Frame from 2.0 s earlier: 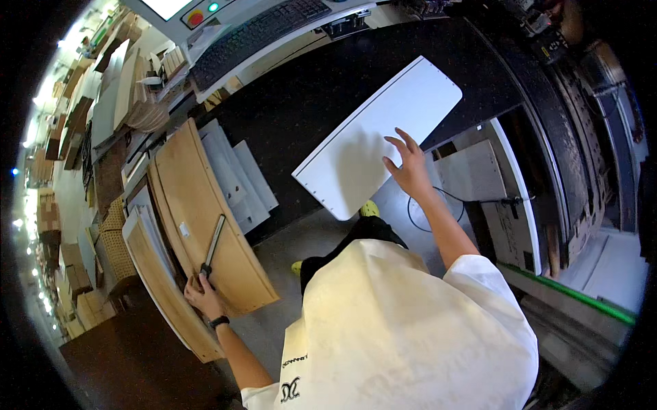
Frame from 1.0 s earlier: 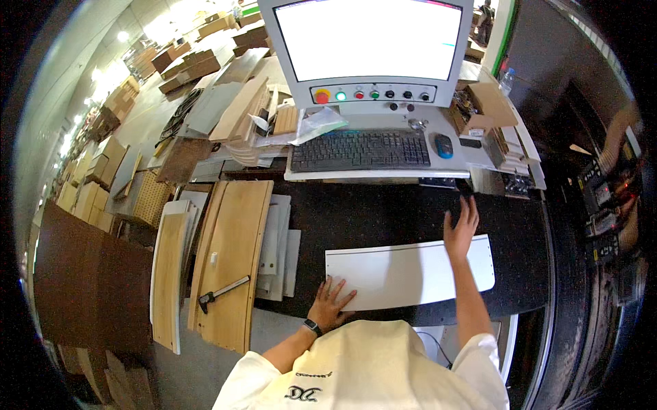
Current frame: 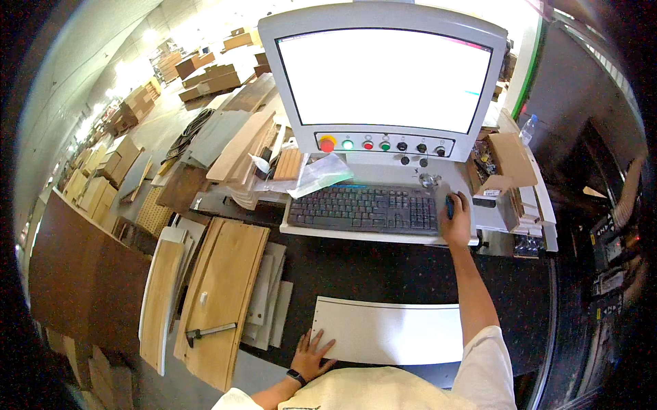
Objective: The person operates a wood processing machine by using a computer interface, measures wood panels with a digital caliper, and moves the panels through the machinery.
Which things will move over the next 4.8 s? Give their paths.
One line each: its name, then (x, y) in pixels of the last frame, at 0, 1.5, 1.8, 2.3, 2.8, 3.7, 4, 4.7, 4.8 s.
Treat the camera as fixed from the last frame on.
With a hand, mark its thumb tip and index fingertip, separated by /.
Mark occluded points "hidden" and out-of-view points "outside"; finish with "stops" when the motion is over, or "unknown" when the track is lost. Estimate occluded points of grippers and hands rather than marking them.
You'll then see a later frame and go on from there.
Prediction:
left hand: (336, 360)/(334, 341) (337, 323)/(406, 283) (332, 301)/(328, 286) (326, 309)/(324, 294) stops

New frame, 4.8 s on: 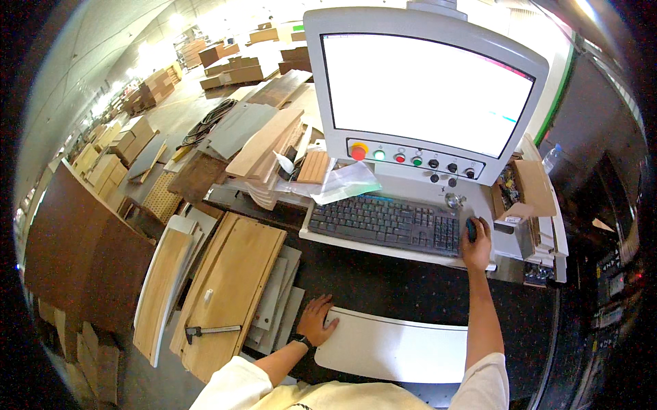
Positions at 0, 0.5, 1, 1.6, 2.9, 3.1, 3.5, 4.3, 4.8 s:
left hand: (337, 319)/(332, 303) (338, 320)/(332, 303) (337, 319)/(332, 303) (336, 320)/(331, 305) (336, 321)/(332, 304) (336, 321)/(331, 304) (336, 320)/(332, 304) (422, 260)/(423, 240) (442, 257)/(442, 233)

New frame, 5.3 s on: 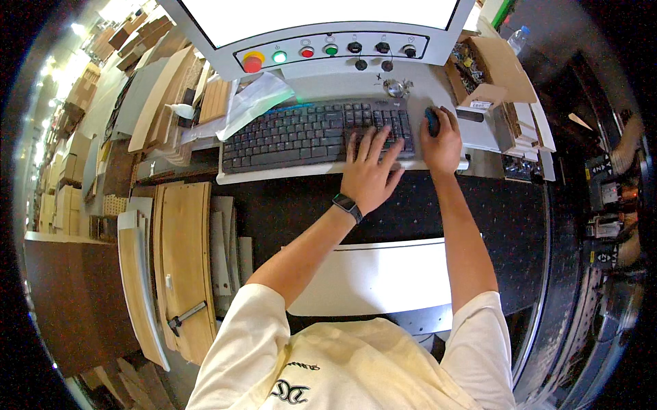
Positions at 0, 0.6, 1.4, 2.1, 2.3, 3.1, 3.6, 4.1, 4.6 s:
digital caliper: (186, 315) (186, 315) (186, 315) (186, 315) (186, 315) (186, 315) (190, 323) (197, 336) (193, 335)
left hand: (399, 169)/(397, 143) (402, 181)/(398, 151) (310, 292)/(304, 276) (308, 297)/(298, 282) (309, 327)/(303, 314) (169, 320)/(170, 312) (176, 325)/(176, 316) (182, 334)/(185, 327) (181, 334)/(183, 327)
right hand: (426, 121)/(436, 109) (427, 124)/(436, 110) (426, 124)/(436, 110) (396, 216)/(415, 195) (391, 268)/(406, 248) (202, 314)/(189, 299) (194, 327)/(188, 312) (198, 339)/(194, 326) (194, 340)/(190, 328)

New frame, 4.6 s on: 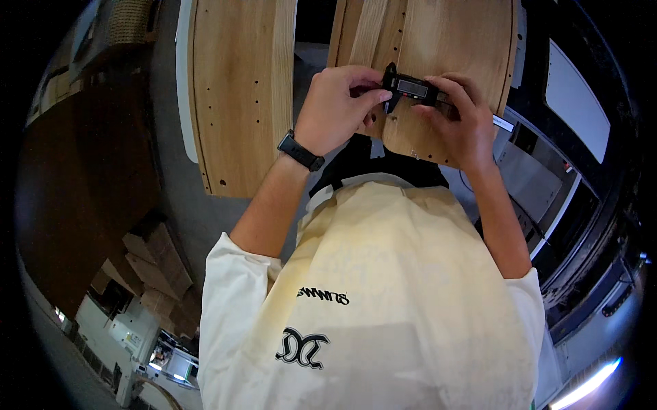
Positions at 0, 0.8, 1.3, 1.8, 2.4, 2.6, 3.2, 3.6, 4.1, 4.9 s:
right hand: (419, 110)/(430, 80) (432, 114)/(437, 84) stops

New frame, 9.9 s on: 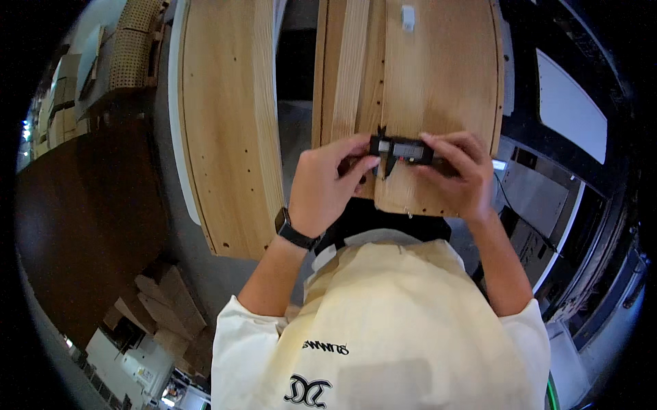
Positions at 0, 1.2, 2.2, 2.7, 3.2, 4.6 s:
digital caliper: (428, 154) (430, 149) (428, 149) (467, 132) (457, 104) (525, 7)
left hand: (374, 162)/(369, 141) (375, 158)/(370, 137) (371, 159)/(365, 138) (410, 138)/(394, 101) (419, 57)/(428, 59) (538, 17)/(517, 5)
right hand: (422, 170)/(426, 136) (421, 167)/(426, 133) (423, 165)/(426, 130) (437, 144)/(449, 109) (551, 118)/(548, 73) unknown

